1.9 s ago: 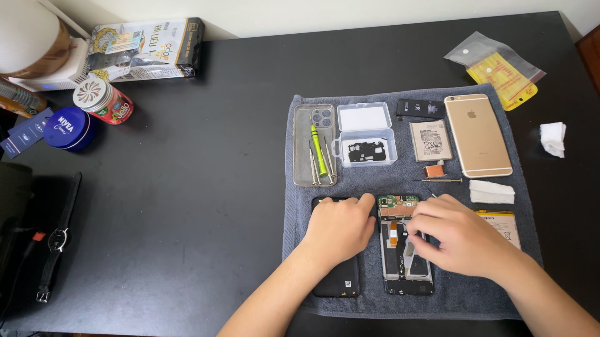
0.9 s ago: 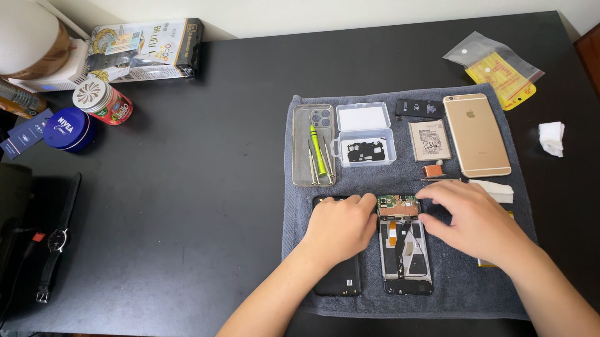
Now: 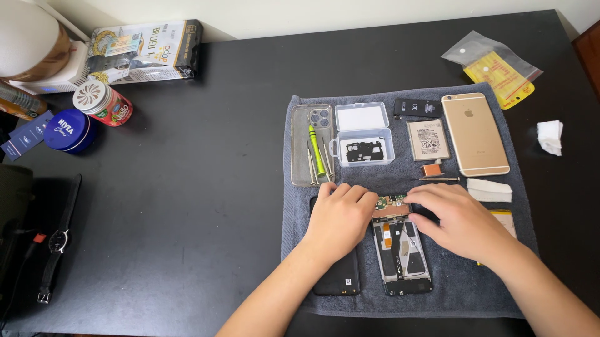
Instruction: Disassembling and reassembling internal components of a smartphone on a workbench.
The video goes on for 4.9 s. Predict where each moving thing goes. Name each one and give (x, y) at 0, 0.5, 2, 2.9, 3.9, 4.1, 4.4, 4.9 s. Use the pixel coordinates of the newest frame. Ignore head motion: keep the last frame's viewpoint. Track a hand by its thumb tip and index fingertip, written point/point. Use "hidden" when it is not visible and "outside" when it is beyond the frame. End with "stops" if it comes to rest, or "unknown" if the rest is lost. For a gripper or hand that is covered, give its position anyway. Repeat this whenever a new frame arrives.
left hand: (365, 203)/(363, 210) (364, 200)/(364, 211) (380, 195)/(371, 214) (369, 197)/(365, 214) (383, 197)/(361, 212) (384, 201)/(362, 212) (374, 200)/(362, 205) (373, 196)/(361, 207)

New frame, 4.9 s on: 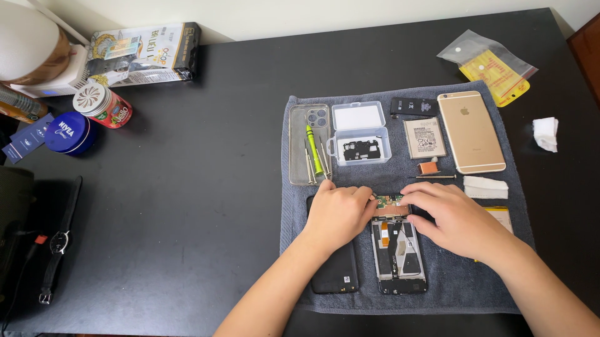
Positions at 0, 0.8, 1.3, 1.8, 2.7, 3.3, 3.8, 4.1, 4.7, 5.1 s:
black phone back cover: (335, 259) (335, 259) (335, 259) (335, 259) (327, 253) (332, 273) stops
small camera module with silver rim: (373, 198) (360, 189) hidden hidden (357, 189) stops
left hand: (371, 195)/(359, 206) (351, 193)/(353, 185) (356, 186)/(355, 181) (354, 189)/(356, 173) (354, 225)/(332, 212) (369, 225)/(363, 222) (373, 227)/(366, 227) stops
right hand: (411, 219)/(402, 207) (411, 219)/(401, 207) (411, 218)/(402, 209) (411, 219)/(402, 208) (413, 219)/(408, 202) (410, 206)/(400, 194) (406, 200)/(401, 192) (404, 200)/(400, 195) stops

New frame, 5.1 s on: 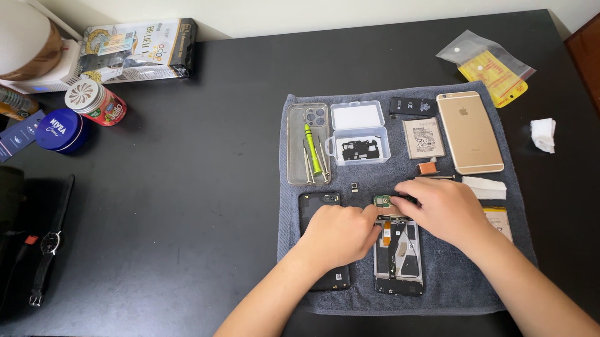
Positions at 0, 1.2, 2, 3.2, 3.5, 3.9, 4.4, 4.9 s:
left hand: (372, 227)/(365, 223) (358, 227)/(361, 221) (359, 224)/(366, 214) stops
right hand: (398, 199)/(397, 193) (402, 199)/(408, 201) (399, 204)/(393, 204) (393, 204)/(394, 202) (393, 205)/(395, 203) (393, 207)/(399, 207) (402, 208)/(402, 204) (400, 202)/(411, 206)

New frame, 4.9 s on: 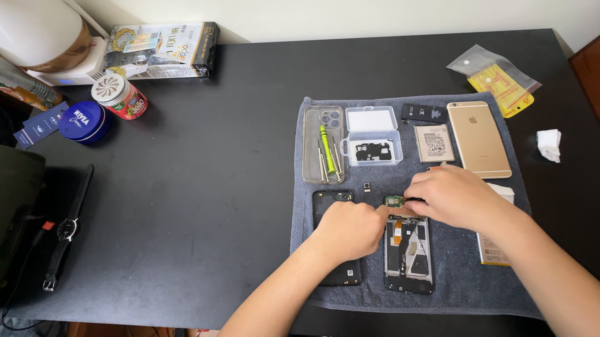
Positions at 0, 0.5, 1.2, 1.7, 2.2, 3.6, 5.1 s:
opened smartphone chassis: (408, 243) (408, 244) (407, 244) (407, 245) (408, 245) (413, 243) (411, 262)
green motherboard with copper shield: (399, 207) (399, 207) (399, 207) (399, 207) (399, 207) (399, 207) (412, 222)
left hand: (373, 225)/(370, 222) (372, 224)/(370, 223) (373, 224)/(376, 218) (373, 224)/(377, 215) (374, 225)/(375, 218) (391, 254)/(381, 198) (392, 233)/(384, 223)
right hand: (410, 205)/(421, 209) (414, 201)/(421, 209) (386, 179)/(384, 184) (391, 187)/(383, 191) (386, 190)/(380, 188) (436, 207)/(424, 201) (421, 239)/(419, 224)

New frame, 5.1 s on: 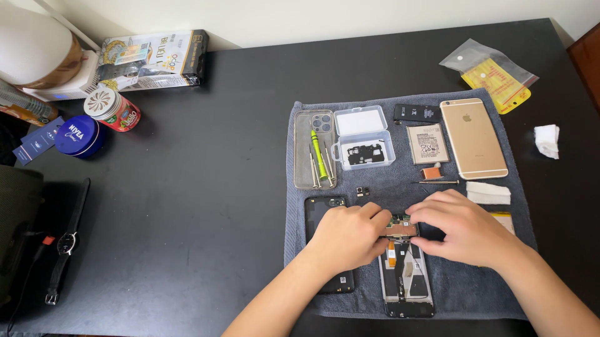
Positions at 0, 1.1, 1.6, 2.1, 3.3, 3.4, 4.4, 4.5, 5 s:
green motherboard with copper shield: (400, 227) (403, 227) (400, 227) (401, 222) (372, 145) (371, 144) (371, 151) stops
left hand: (384, 237)/(376, 227) (385, 233)/(378, 229) (384, 235)/(372, 230) (386, 222)/(370, 224) (375, 226)/(361, 230) (374, 226)/(361, 230) (373, 226)/(361, 228) (373, 226)/(360, 229) (360, 232)/(355, 230)
right hand: (414, 241)/(412, 226) (413, 236)/(423, 231) (414, 235)/(413, 226) (417, 231)/(410, 220) (392, 143)/(390, 141) (391, 142)/(389, 140) (396, 149)/(401, 155) (398, 148)/(404, 153) (410, 179)/(409, 179)

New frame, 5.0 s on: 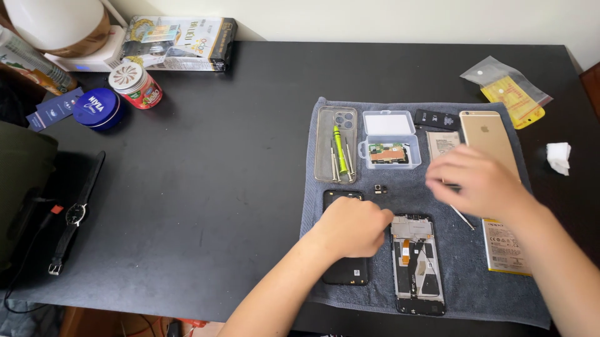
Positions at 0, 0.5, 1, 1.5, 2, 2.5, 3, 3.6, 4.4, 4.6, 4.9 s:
opened smartphone chassis: (416, 264) (417, 265) (417, 265) (425, 250) (410, 229) (410, 228) (397, 231) (404, 231) (411, 230) stops
thin silver screwdriver: (461, 216) (461, 216) (461, 216) (461, 216) hidden hidden hidden (461, 206) (463, 204) (453, 215) (452, 211)
left hand: (376, 230)/(370, 228) (380, 253)/(381, 236) (388, 254)/(382, 234) (398, 261)/(381, 250) (397, 248)/(381, 246) (398, 253)/(399, 213) (386, 259)/(402, 204) (391, 259)/(408, 205) (406, 212)/(409, 204) (423, 221)/(431, 195) (414, 210)/(414, 215)
right hand: (430, 182)/(428, 182) (441, 238)/(440, 240) (448, 229)/(442, 226) (446, 229)/(441, 226) (439, 262)/(421, 198) (439, 257)/(418, 204) (428, 264)/(409, 210) (451, 221)/(475, 224) (456, 216)/(466, 219) (440, 222)/(444, 225) (444, 219)/(441, 220)

